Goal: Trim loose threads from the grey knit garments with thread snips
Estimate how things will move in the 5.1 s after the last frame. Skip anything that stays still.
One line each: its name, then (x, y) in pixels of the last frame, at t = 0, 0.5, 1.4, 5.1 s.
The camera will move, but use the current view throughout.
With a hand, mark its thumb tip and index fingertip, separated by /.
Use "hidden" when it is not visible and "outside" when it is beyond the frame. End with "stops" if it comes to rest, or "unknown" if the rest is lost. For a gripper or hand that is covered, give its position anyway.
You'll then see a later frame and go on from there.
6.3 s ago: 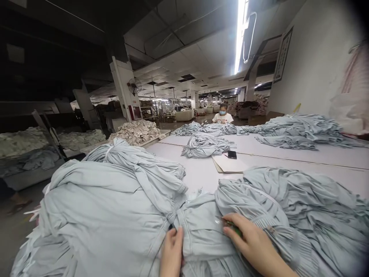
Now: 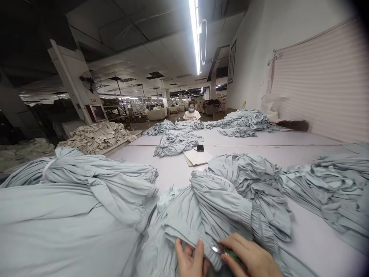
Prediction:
green-handled thread snips: (226, 229) (218, 229) (203, 227) (214, 219)
grey knit garment with ribbed waistband: (190, 231) (190, 226) (188, 222) hidden
left hand: (201, 235)/(181, 232) (185, 237)/(180, 229) (188, 215)/(198, 219) (178, 243)/(172, 241)

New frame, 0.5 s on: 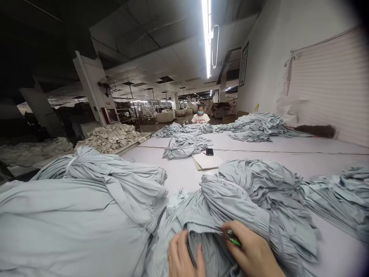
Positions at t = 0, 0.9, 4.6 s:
green-handled thread snips: (232, 238) (216, 233) (227, 227)
left hand: (196, 242)/(191, 233) (200, 220)/(210, 225) (188, 247)/(182, 244)
right hand: (229, 237)/(221, 235) (216, 236)/(210, 232) (227, 229)/(224, 222)

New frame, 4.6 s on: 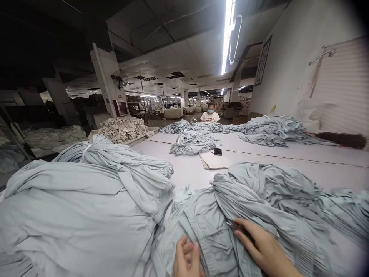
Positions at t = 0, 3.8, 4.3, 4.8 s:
green-handled thread snips: (236, 227) (209, 265) outside outside
grey knit garment with ribbed waistband: hidden (184, 256) outside (197, 273)
right hand: (237, 229)/(233, 222) (207, 270)/(202, 264) outside outside

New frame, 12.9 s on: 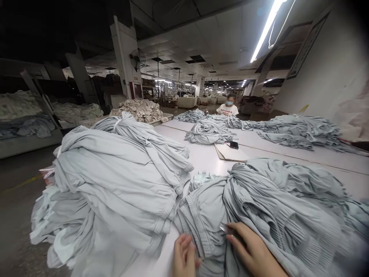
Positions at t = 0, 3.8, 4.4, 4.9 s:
green-handled thread snips: (231, 232) hidden (248, 232) (238, 228)

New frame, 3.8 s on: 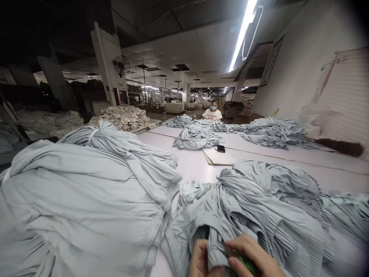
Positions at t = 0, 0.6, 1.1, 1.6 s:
green-handled thread snips: hidden (241, 252) (230, 251) (231, 240)

